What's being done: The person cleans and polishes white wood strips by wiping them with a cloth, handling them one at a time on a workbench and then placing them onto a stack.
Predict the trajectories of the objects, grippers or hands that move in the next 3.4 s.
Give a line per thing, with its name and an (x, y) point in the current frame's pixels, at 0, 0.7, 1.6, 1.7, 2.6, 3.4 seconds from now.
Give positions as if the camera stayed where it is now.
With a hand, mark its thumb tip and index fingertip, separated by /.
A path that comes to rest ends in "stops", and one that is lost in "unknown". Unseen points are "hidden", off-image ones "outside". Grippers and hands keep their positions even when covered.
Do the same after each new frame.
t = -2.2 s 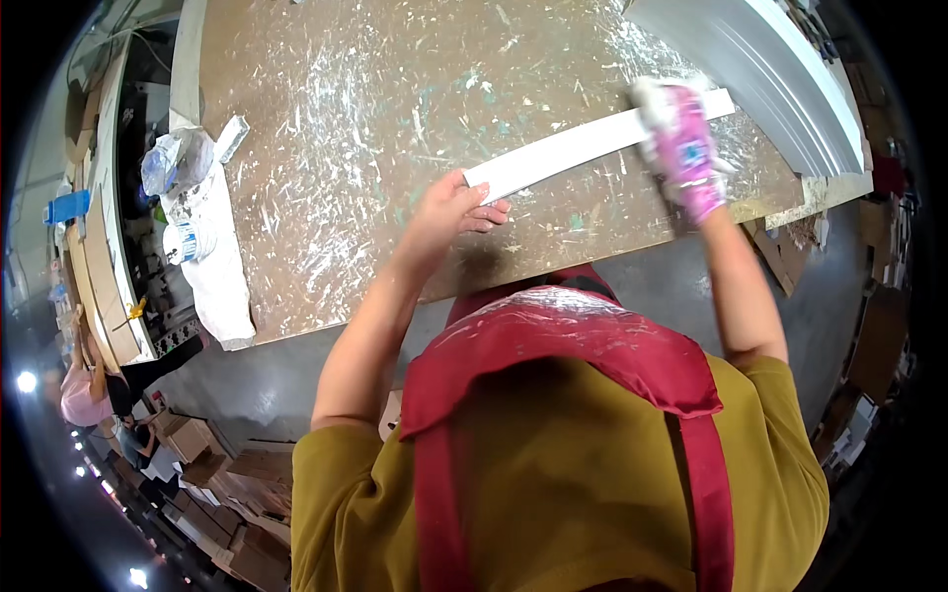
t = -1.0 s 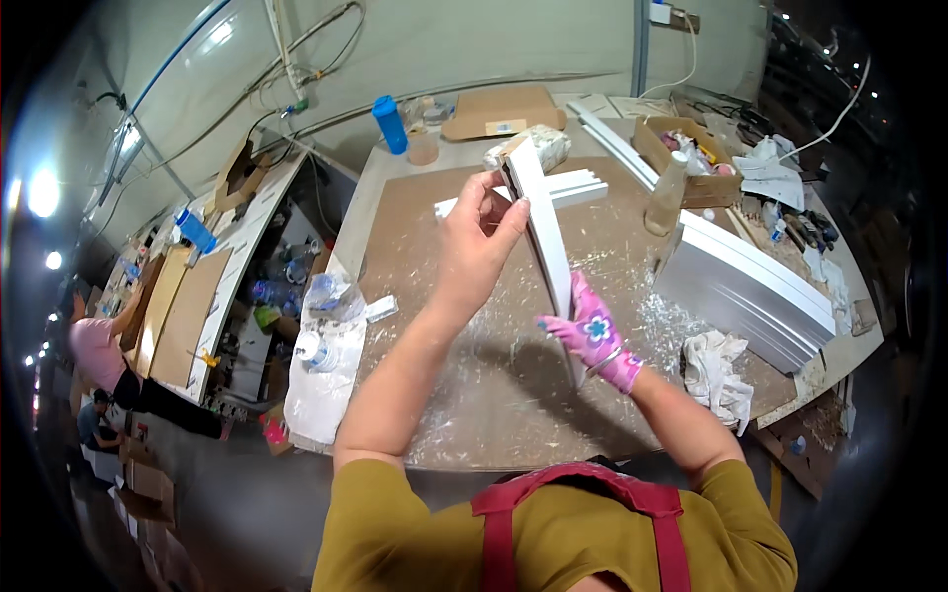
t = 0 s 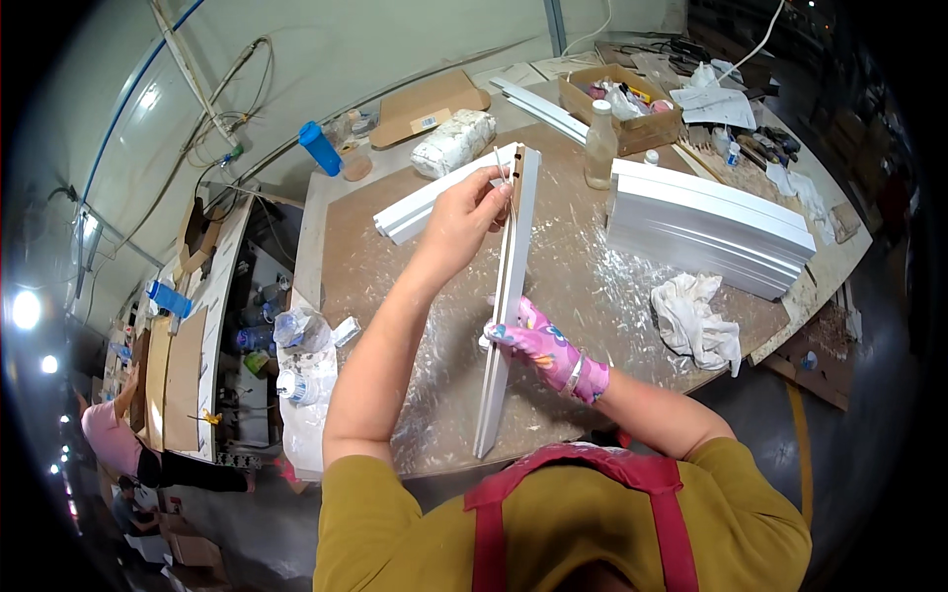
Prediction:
white wood strip: (508, 289) (561, 301) (531, 362) (533, 362) (544, 363) (544, 363)
white wiping cloth: (693, 320) (693, 320) (617, 332) (648, 323) (678, 297) (698, 311)
left hand: (510, 188)/(513, 175) (553, 317)/(554, 297) (475, 380)/(470, 370) (475, 380)/(471, 370) (537, 358)/(537, 321) (900, 308)/(904, 314)
right hand: (488, 333)/(489, 308) (607, 345)/(613, 314) (625, 366)/(613, 338) (667, 361)/(657, 330) (697, 326)/(703, 286) (822, 195)/(819, 178)

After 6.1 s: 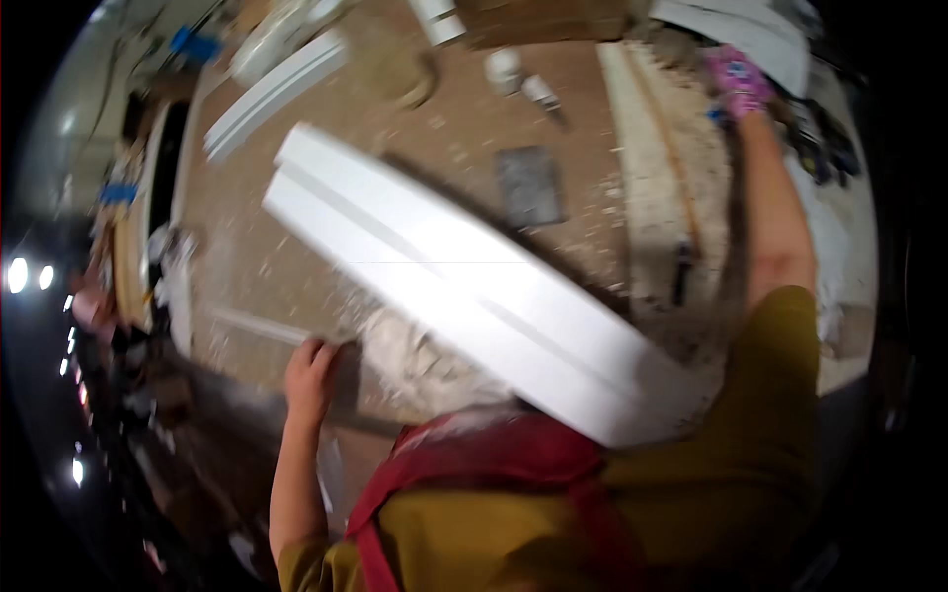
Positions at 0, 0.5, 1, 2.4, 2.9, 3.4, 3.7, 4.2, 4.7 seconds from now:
white wood strip: (280, 332) (280, 332) (274, 314) (274, 299) stops
small utility knife: hidden hidden (665, 375) (310, 319) (302, 319) stops
left hand: (334, 357)/(333, 348) (288, 330)/(294, 327) (276, 317)/(295, 317) (247, 300)/(257, 296) stops

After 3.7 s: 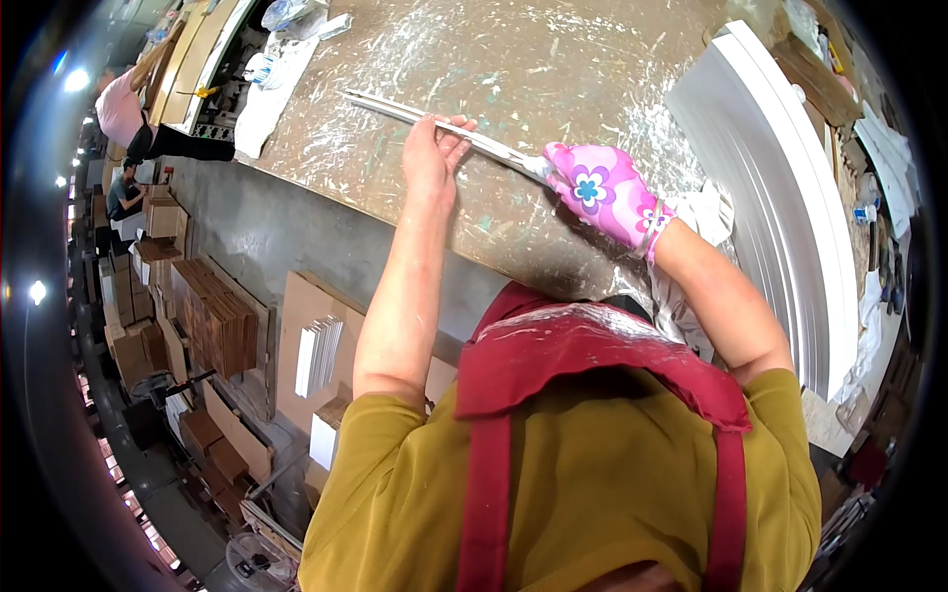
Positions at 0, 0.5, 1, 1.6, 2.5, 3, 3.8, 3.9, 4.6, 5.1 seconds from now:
white wood strip: (453, 130) (455, 130) (457, 132) (459, 130) (466, 136) (473, 137) stops
small utility knife: (536, 166) (534, 164) (534, 167) (535, 165) (537, 169) (549, 174) (552, 175) (559, 177) (555, 178) (550, 175)
left hand: (427, 118)/(444, 121) (428, 118)/(446, 120) (427, 118)/(445, 119) (429, 117)/(448, 120) (444, 123)/(464, 129) (452, 123)/(474, 131) (456, 133)/(477, 141) stops
right hand: (554, 175)/(557, 164) (555, 178)/(554, 163) (556, 180)/(561, 170) (563, 177)/(561, 175) (566, 182)/(565, 174) (575, 187)/(574, 179) (576, 183)/(579, 181) (581, 181)/(583, 180) (581, 186)/(582, 182) (575, 183)/(575, 180)

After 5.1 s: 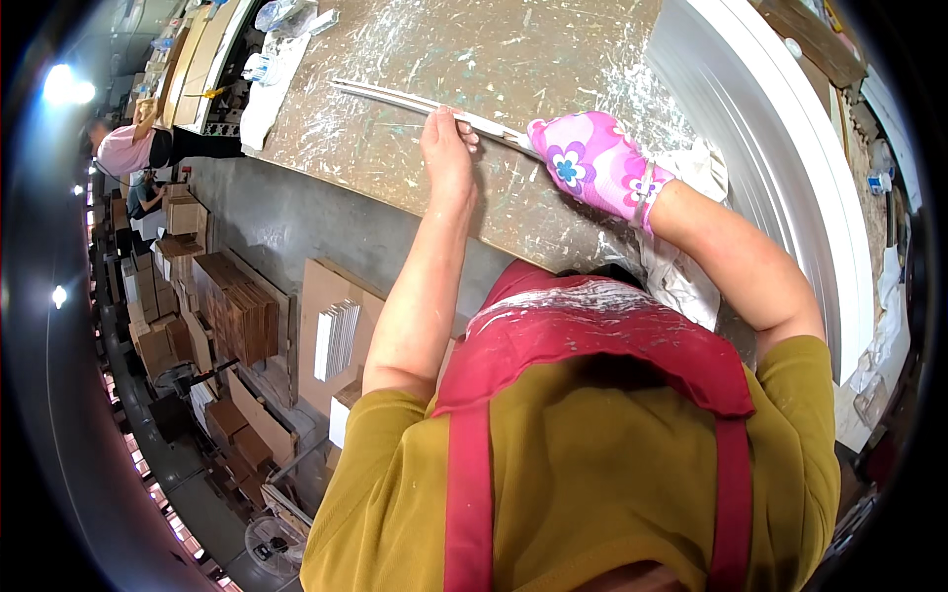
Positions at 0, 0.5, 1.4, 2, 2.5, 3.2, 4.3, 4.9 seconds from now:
small utility knife: (523, 141) (540, 147) (531, 145) (548, 151) (539, 149) (556, 154) stops
left hand: (440, 108)/(460, 116) (446, 108)/(467, 116) (450, 111)/(469, 122) (463, 111)/(478, 126) (464, 111)/(477, 125) (474, 113)/(488, 123) (488, 114)/(498, 123) (499, 117)/(505, 126)
right hand: (548, 146)/(550, 144) (566, 160)/(567, 151) (564, 157)/(562, 153) (578, 166)/(577, 157) (565, 158)/(570, 158) (581, 161)/(584, 160) (588, 164)/(592, 161) (589, 178)/(588, 160)

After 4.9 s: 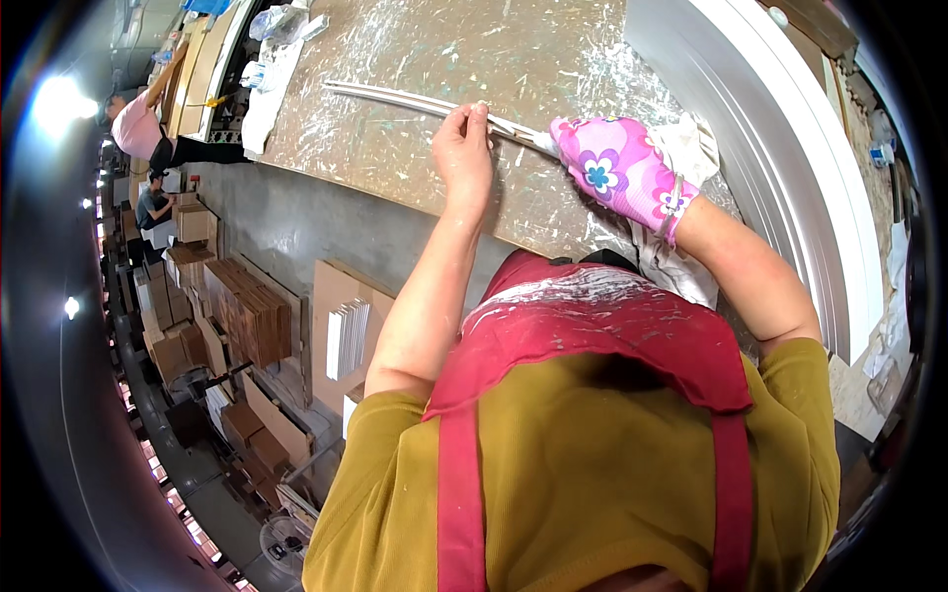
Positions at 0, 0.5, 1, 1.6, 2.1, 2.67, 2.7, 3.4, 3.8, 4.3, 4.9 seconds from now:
small utility knife: (544, 142) (542, 142) (541, 142) (545, 141) (560, 151) (553, 146) (553, 146) (562, 147) stops
left hand: (482, 106)/(490, 114) (486, 100)/(495, 107) (490, 106)/(497, 111) (496, 109)/(505, 115) (502, 116)/(506, 117) (496, 114)/(508, 124) (497, 114)/(509, 124) (508, 120)/(515, 128) (515, 123)/(518, 125) stops
right hand: (574, 159)/(572, 141) (572, 159)/(569, 143) (568, 153)/(567, 145) (575, 160)/(568, 142) (587, 169)/(581, 155) (579, 157)/(577, 149) (579, 156)/(578, 149) (591, 158)/(583, 144) (596, 162)/(590, 152) (596, 171)/(586, 152) (589, 158)/(590, 157)

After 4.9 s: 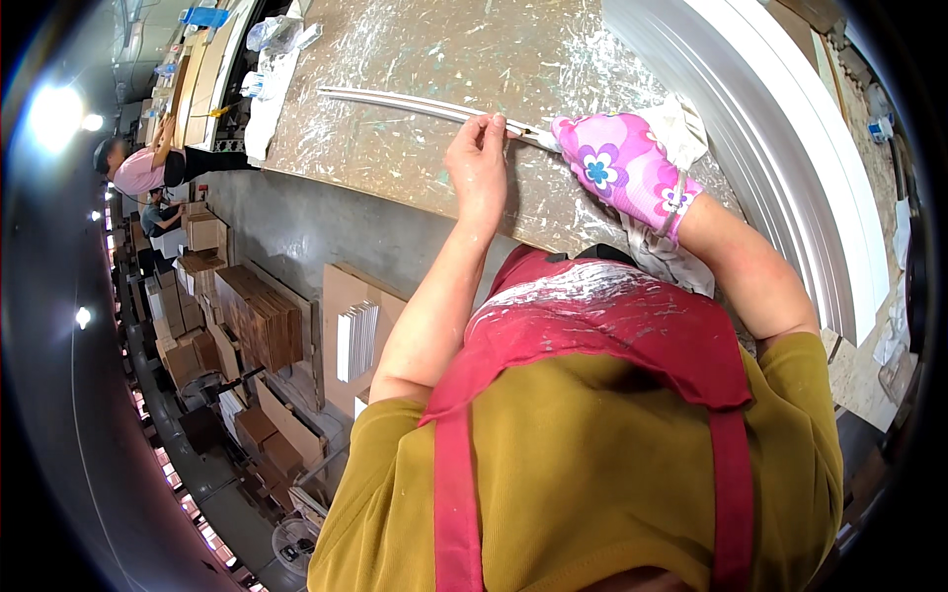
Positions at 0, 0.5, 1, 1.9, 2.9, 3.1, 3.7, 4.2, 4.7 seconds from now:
small utility knife: (547, 141) (543, 138) (560, 141) (554, 141) (551, 140) (562, 140) (562, 146) (561, 144) (568, 147)
left hand: (499, 119)/(504, 124) (502, 120)/(497, 122) (506, 121)/(504, 132) (514, 124)/(515, 136) (517, 126)/(518, 134) (520, 126)/(522, 135) (525, 130)/(527, 136) stops
right hand: (572, 145)/(574, 144) (577, 150)/(573, 145) (586, 150)/(583, 152) (576, 147)/(580, 149) (576, 153)/(578, 148) (590, 159)/(584, 149) (579, 143)/(595, 158) (580, 150)/(586, 154) (589, 150)/(594, 154)

